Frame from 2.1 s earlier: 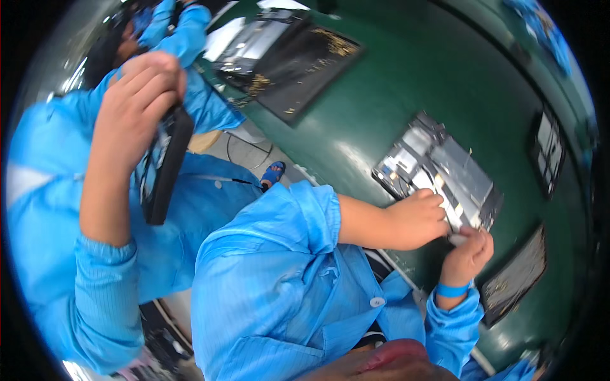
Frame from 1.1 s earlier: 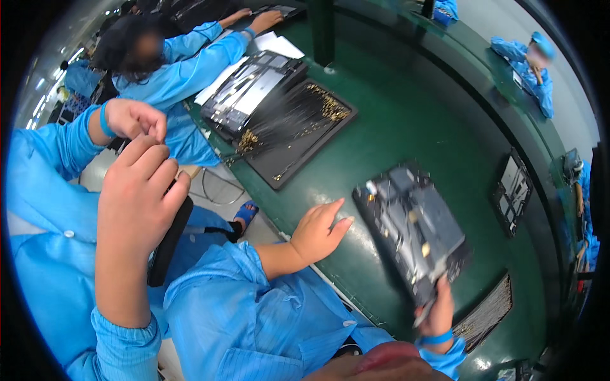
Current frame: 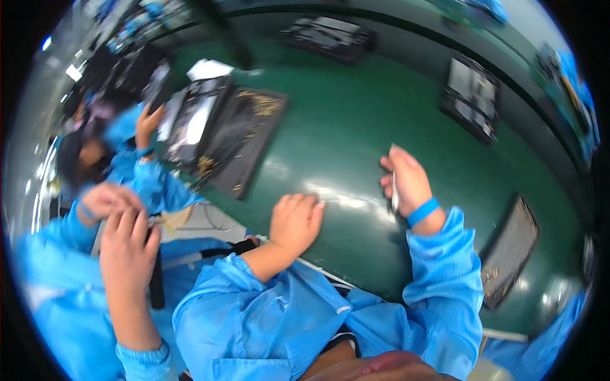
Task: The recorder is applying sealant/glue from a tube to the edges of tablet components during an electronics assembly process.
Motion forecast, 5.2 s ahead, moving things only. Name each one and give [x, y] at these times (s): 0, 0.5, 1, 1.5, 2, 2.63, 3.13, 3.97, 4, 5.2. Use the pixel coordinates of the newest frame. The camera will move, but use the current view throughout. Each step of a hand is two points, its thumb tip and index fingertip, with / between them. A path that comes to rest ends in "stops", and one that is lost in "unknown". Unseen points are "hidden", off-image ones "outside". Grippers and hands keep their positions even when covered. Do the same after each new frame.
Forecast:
open tablet chassis: [472, 97] [465, 84] [457, 76] [433, 116] [382, 215] stops
white pointed applicator tube: [395, 193] [459, 130] [459, 120] [416, 188] [365, 300] [362, 292] [363, 298] [380, 289] [385, 284] hidden
thin black cable: hidden hidden hidden hidden hidden hidden [265, 135] [323, 239] [323, 236] [334, 226]
left hand: [320, 205]/[314, 198] [319, 210]/[311, 200] [321, 210]/[313, 197] [323, 186]/[315, 180] [339, 164]/[341, 159] [251, 128]/[248, 129] [281, 135]/[276, 131] [341, 251]/[346, 245] [340, 243]/[344, 238] [334, 247]/[344, 235]
right hand: [395, 150]/[389, 150] [483, 115]/[467, 118] [477, 102]/[464, 102] [430, 152]/[419, 156] [341, 275]/[336, 271] [341, 266]/[336, 264] [341, 269]/[334, 270] [385, 255]/[373, 259] [396, 250]/[383, 250] [347, 241]/[348, 238]

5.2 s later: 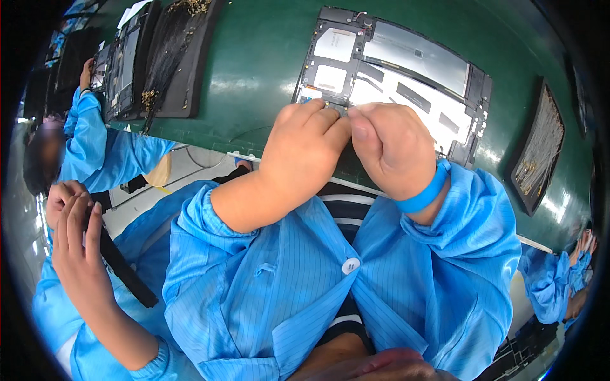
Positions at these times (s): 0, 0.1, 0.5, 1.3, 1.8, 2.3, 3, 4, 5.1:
white pointed applicator tube: hidden hidden [394, 112] hidden hidden hidden [436, 230] [454, 160] [472, 192]
thin black cable: [329, 110] [330, 112] [317, 115] [335, 98] [346, 54] stops
thin gray cable: hidden hidden hidden hidden hidden [551, 173] [410, 193] [353, 112] hidden
left hand: [336, 141]/[346, 122] [340, 140]/[346, 122] [272, 102]/[285, 107] [325, 143]/[329, 141] [291, 123]/[311, 133] [310, 136]/[316, 137] [396, 195]/[418, 184] [398, 152]/[409, 145] [276, 87]/[272, 76]
right hand: [355, 125]/[354, 122] [356, 126]/[356, 121] [427, 73]/[407, 70] [349, 106]/[352, 104] [527, 166]/[530, 169] [542, 189]/[538, 189] [427, 198]/[415, 201] [476, 158]/[482, 138] [489, 151]/[483, 141]

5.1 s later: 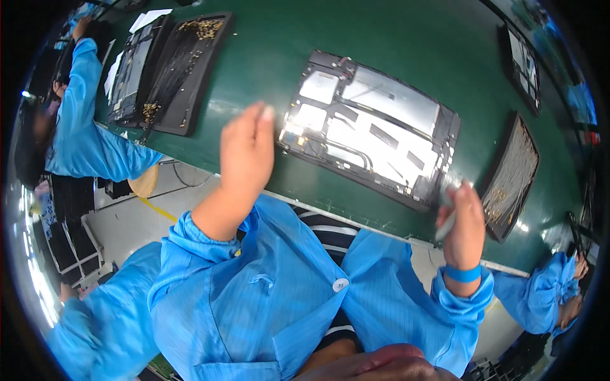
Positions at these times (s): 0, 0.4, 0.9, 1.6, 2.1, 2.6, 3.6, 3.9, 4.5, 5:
open tablet chassis: [370, 129] [364, 97] outside stops
white pointed applicator tube: [445, 227] [437, 217] [341, 37] [285, 23] [331, 64] [361, 84] hidden hidden hidden hidden
tray of black cables: [188, 74] [188, 74] [188, 74] [199, 82] [226, 92] [236, 90] [235, 90] [230, 92] [240, 91] [238, 90]
left hand: [276, 119]/[274, 107] [277, 94]/[280, 87] [149, 135]/[143, 136] [165, 117]/[159, 117] [175, 114]/[165, 116] [190, 107]/[175, 109] [194, 107]/[184, 107] [194, 106]/[184, 106] [201, 103]/[188, 103] [203, 104]/[188, 98]
right hand: [463, 189]/[459, 181] [446, 162]/[431, 175] outside/[322, 3] [263, 29]/[277, 29] [309, 66]/[322, 64] [321, 32]/[330, 41] [290, 35]/[301, 33] [333, 41]/[339, 33] [315, 60]/[325, 52] [314, 62]/[326, 53]

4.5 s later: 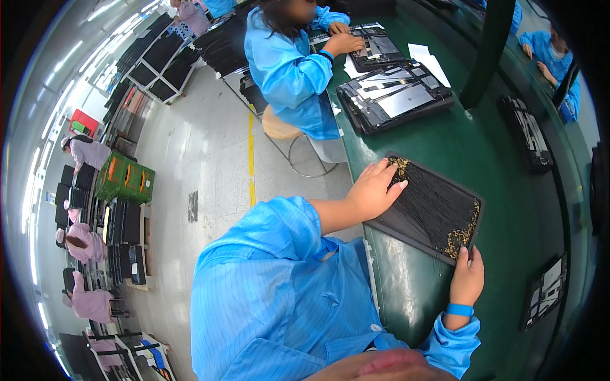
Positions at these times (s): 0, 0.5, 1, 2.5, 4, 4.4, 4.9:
open tablet chassis: [546, 291] [546, 291] [548, 270] [537, 260] [479, 306] [466, 325] [455, 316]
white pointed applicator tube: hidden hidden [515, 293] [507, 292] [423, 348] [385, 350] [392, 341]
left hand: [402, 184]/[392, 165] [403, 187]/[398, 165] [398, 183]/[391, 162] [390, 145]/[378, 129] [446, 316]/[440, 309] [450, 318]/[454, 313] [450, 224]/[453, 206]
right hand: [467, 249]/[473, 246] [466, 249]/[473, 247] [531, 283]/[524, 277] [528, 283]/[516, 279] [455, 338]/[446, 325] [428, 338]/[408, 326] [412, 316]/[406, 309]

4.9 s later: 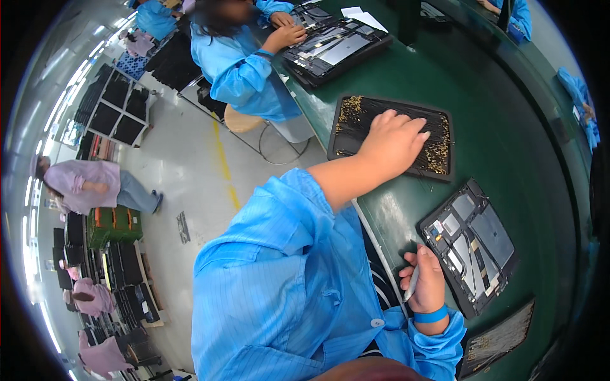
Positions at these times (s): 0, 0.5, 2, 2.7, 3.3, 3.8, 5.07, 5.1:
white pointed applicator tube: [412, 284] [412, 279] [422, 258] [428, 292] [476, 260] [471, 254] stops
thin black cable: hidden hidden [413, 160] [399, 224] [419, 208] stops
left hand: [424, 137]/[420, 120] [402, 144]/[399, 138] [430, 170]/[441, 166] [420, 254]/[437, 251] [436, 238]/[450, 238] stops
right hand: [423, 248]/[414, 245] [422, 243]/[409, 242] [443, 221]/[425, 217] [440, 262]/[423, 258] [505, 261]/[504, 249] [484, 253]/[496, 244] stops

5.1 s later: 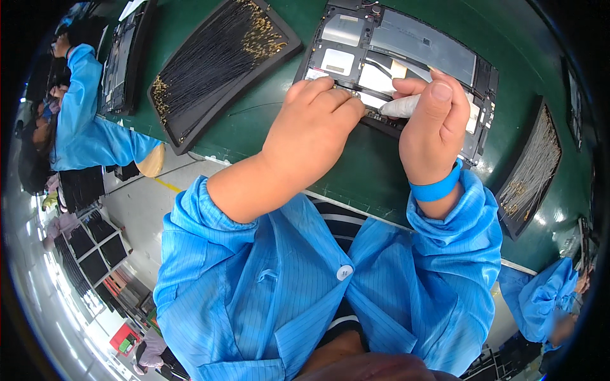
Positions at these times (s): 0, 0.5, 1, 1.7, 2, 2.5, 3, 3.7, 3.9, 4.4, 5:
white pointed applicator tube: [400, 108] [387, 119] [403, 95] [405, 118] hidden hidden hidden [462, 251] [442, 224] [436, 216] [477, 177]
thin black cable: [295, 109] [313, 99] [315, 101] [333, 113] [332, 68] [330, 41] stops
thin gray cable: hidden hidden hidden hidden hidden [538, 188] [536, 194] [441, 204] [407, 182] [379, 157] [364, 121]
left hand: [344, 119]/[355, 107] [344, 123]/[354, 108] [277, 83]/[283, 84] [332, 148]/[336, 132] [320, 139]/[324, 123] [300, 110]/[324, 115] [315, 118]/[325, 118] [417, 205]/[446, 172] [409, 205]/[427, 171] [406, 174]/[430, 160] [411, 143]/[420, 135]
right hand: [421, 87]/[427, 71] [354, 103]/[359, 84] [438, 58]/[419, 54] [382, 61]/[373, 53] [339, 91]/[347, 92] [529, 203]/[526, 203] [529, 215]/[523, 216] [467, 217]/[458, 212] [443, 186]/[429, 184] [438, 176]/[425, 177] [515, 150]/[501, 130]

